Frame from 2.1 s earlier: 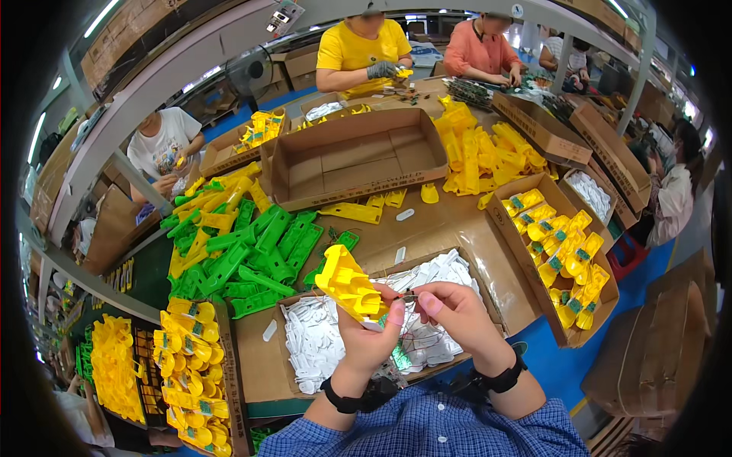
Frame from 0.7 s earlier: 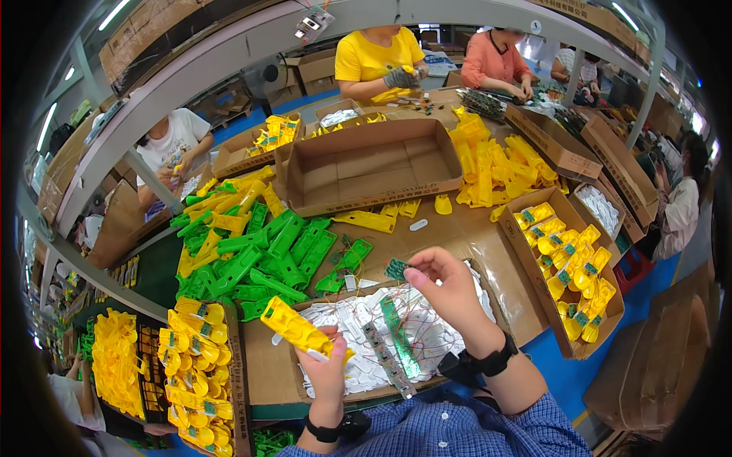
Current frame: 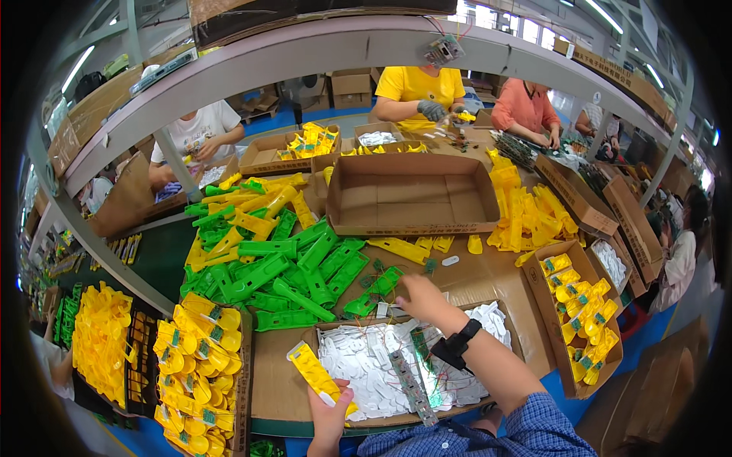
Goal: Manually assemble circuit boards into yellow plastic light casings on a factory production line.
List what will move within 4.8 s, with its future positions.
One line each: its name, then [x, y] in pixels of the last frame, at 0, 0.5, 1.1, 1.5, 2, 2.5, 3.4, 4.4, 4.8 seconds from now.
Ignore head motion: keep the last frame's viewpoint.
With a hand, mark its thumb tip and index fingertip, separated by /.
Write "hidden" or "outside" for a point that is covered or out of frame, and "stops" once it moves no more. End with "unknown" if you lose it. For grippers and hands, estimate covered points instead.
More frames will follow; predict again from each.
yellow plastic light casing: [319, 377] [320, 380] [321, 378] [321, 376] [324, 374] [329, 373] [358, 364] [404, 364] [409, 340]
small green circuit board with wired battery: hidden hidden hidden [379, 296] [382, 273] [390, 286] [436, 362] [469, 367] [472, 356]
white oval plastic switch cover: [327, 399] [329, 402] [330, 400] [331, 399] [334, 397] [337, 396] [387, 398] [427, 400] hidden
left hand: [349, 393]/[328, 379] [352, 396]/[329, 381] [353, 394]/[330, 379] [353, 393]/[331, 379] [355, 391]/[334, 379] [361, 391]/[339, 375] [432, 381]/[382, 344] [469, 384]/[421, 347] [465, 368]/[425, 333]
right hand: [402, 294]/[405, 280] [388, 304]/[389, 294] [401, 285]/[401, 271] [383, 304]/[380, 291] [393, 275]/[388, 264] [407, 288]/[402, 275] [454, 367]/[448, 349] [487, 373]/[484, 352] [489, 379]/[483, 372]

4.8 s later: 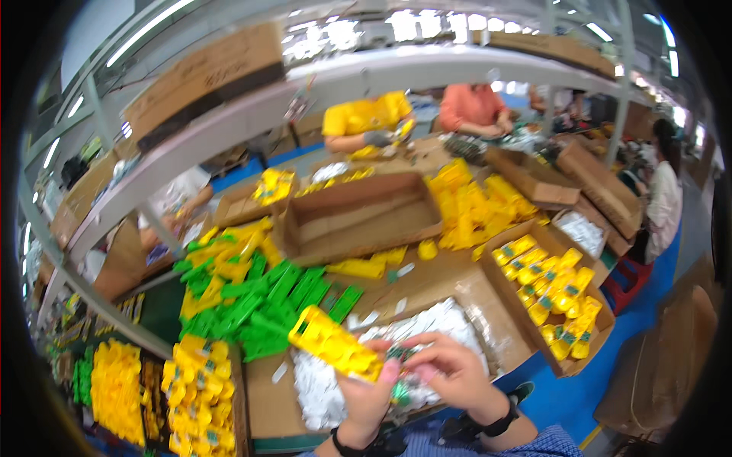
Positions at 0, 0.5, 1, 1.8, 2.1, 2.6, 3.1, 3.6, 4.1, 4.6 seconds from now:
yellow plastic light casing: [336, 345] [339, 339] [386, 373] [404, 425] [412, 413] [417, 425] [436, 395] [443, 391] [450, 390] [453, 390]
small green circuit board with wired battery: [397, 353] [406, 360] [442, 376] [457, 425] [465, 426] [471, 423] [455, 430] [444, 429] stops
white oval plastic switch cover: hidden hidden hidden hidden [425, 439] [428, 431] [430, 423] [433, 420] [438, 417] [437, 416]
left hand: [394, 365]/[353, 338] [400, 367]/[387, 352] [432, 381]/[415, 361] [453, 433]/[425, 416] [452, 432]/[436, 409] [463, 432]/[438, 413] [424, 413]/[441, 387] [418, 415]/[445, 386] [425, 417]/[450, 389] [426, 413]/[457, 396]
right hand: [418, 372]/[407, 366] [416, 371]/[421, 358] [455, 385]/[459, 370] [463, 431]/[470, 420] [470, 431]/[476, 418] [479, 425]/[483, 416] [462, 434]/[468, 420] [451, 435]/[456, 429] stops

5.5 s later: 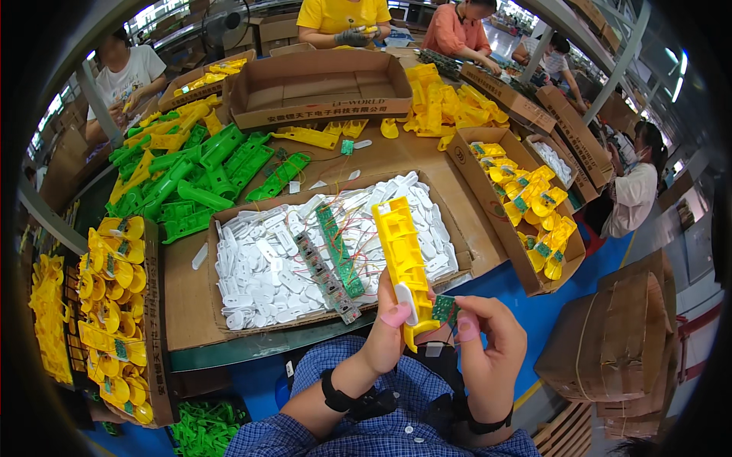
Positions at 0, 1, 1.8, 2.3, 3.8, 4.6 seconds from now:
yellow plastic light casing: [404, 265] [366, 275] [379, 291] [374, 286] [380, 297] [226, 307]
small green circuit board with wired battery: [445, 310] [405, 303] [420, 308] [409, 298] hidden hidden
white oval plastic switch cover: [406, 303] hidden hidden [389, 326] [395, 334] [431, 137]
left hand: [403, 301]/[402, 258] [371, 289]/[387, 311] [394, 309]/[394, 285] [387, 304]/[395, 285] [401, 310]/[389, 292] [236, 338]/[249, 301]
right hand: [462, 317]/[461, 300] [398, 322]/[413, 292] [406, 330]/[430, 293] [402, 326]/[418, 287] [397, 353]/[400, 346] [432, 154]/[447, 155]

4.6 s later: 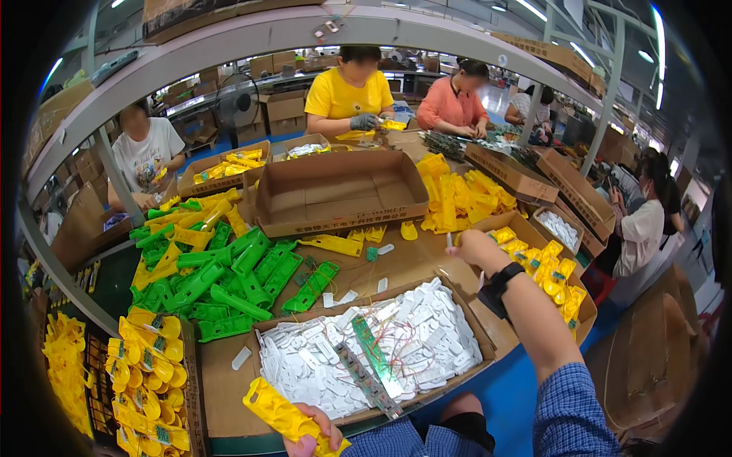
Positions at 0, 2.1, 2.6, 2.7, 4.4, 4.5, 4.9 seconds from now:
yellow plastic light casing: [292, 419] [439, 387] [456, 380] [456, 381] [433, 373] [432, 374] [438, 370]
white oval plastic switch cover: [450, 240] [413, 245] stops
white oval plastic switch cover: hidden [454, 410] [464, 404] [464, 405] [422, 402] [422, 402] [428, 405]
left hand: [306, 444]/[310, 412] [423, 392]/[444, 377] [460, 412]/[440, 372] [463, 414]/[440, 371] [412, 387]/[447, 375] [412, 388]/[447, 376] [419, 396]/[445, 374]
right hand: [451, 254]/[465, 252] [457, 420]/[455, 421] [464, 416]/[471, 420] [465, 415]/[473, 419] [465, 418]/[471, 402] [463, 418]/[470, 403] [456, 418]/[461, 407]

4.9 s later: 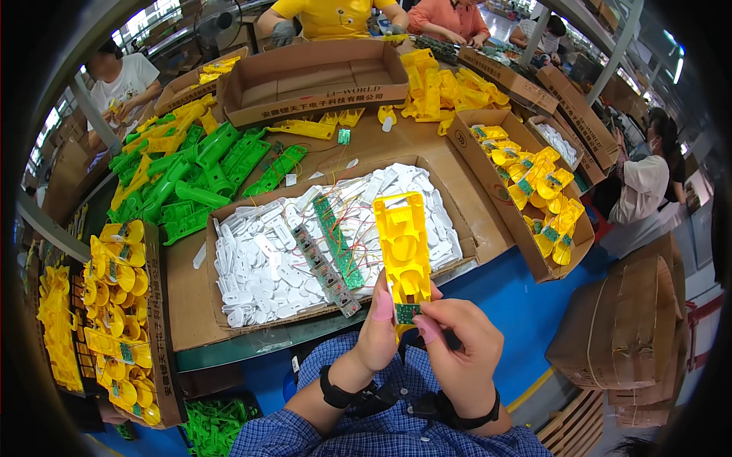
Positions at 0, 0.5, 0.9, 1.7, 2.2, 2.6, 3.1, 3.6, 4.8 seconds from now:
yellow plastic light casing: [405, 256] [403, 256] [406, 249] [406, 241] [407, 242] [435, 249] [451, 252] stops
small green circuit board with wired battery: [407, 313] [410, 309] [418, 302] [414, 294] [415, 296] [422, 301] [430, 305] [426, 303] [429, 296]
white oval plastic switch cover: [391, 302] [394, 301] [400, 300] [398, 292] [397, 293] [411, 295] [421, 296] [418, 293] [415, 282]
left hand: [378, 286]/[415, 265] [384, 306]/[402, 260] [419, 313]/[403, 263] [414, 303]/[403, 262] [416, 303]/[408, 262] [424, 309]/[413, 262] [426, 313]/[415, 263] [423, 309]/[415, 265] [422, 312]/[409, 282]
right hand: [424, 322]/[429, 307] [427, 311]/[430, 302] [432, 308]/[433, 294] [424, 291]/[428, 283] [427, 293]/[431, 284] [429, 298]/[439, 258] [435, 303]/[449, 263] [433, 298]/[448, 261] [447, 302]/[431, 268]

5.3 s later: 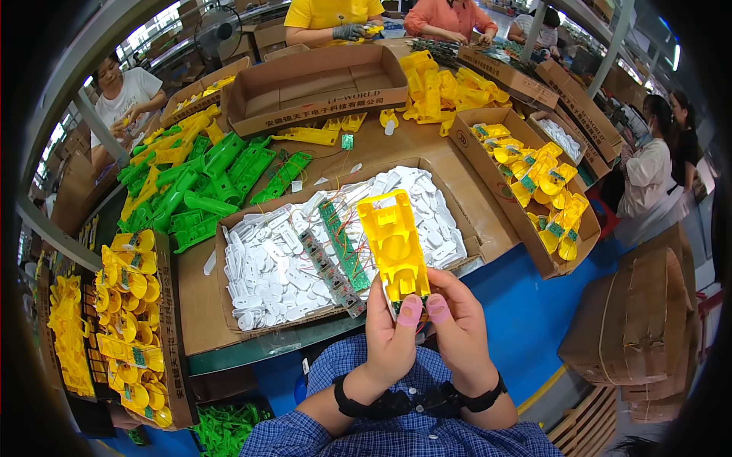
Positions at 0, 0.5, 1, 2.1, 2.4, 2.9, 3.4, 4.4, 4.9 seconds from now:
yellow plastic light casing: [396, 252] [399, 257] [445, 254] [484, 258] [500, 299] [505, 313] [484, 271] [382, 246] [308, 245]
small green circuit board with wired battery: [409, 306] [411, 313] [427, 306] [445, 289] [458, 320] [466, 331] [443, 317] [392, 292] [338, 267]
white oval plastic switch cover: [388, 300] [391, 307] [415, 294] [446, 270] [462, 296] [472, 308] [423, 304] [368, 284] [313, 270]
left hand: [412, 303]/[398, 265] [413, 310]/[403, 271] [425, 310]/[419, 271] [446, 328]/[421, 282] [455, 355]/[434, 303] [455, 361]/[444, 311] [430, 322]/[429, 284] [384, 295]/[377, 259] [330, 276]/[295, 246]
right hand: [429, 301]/[421, 272] [426, 308]/[424, 279] [443, 303]/[447, 271] [462, 292]/[475, 255] [465, 353]/[463, 277] [463, 364]/[471, 299] [443, 334]/[453, 276] [428, 338]/[429, 278] [431, 360]/[423, 332]

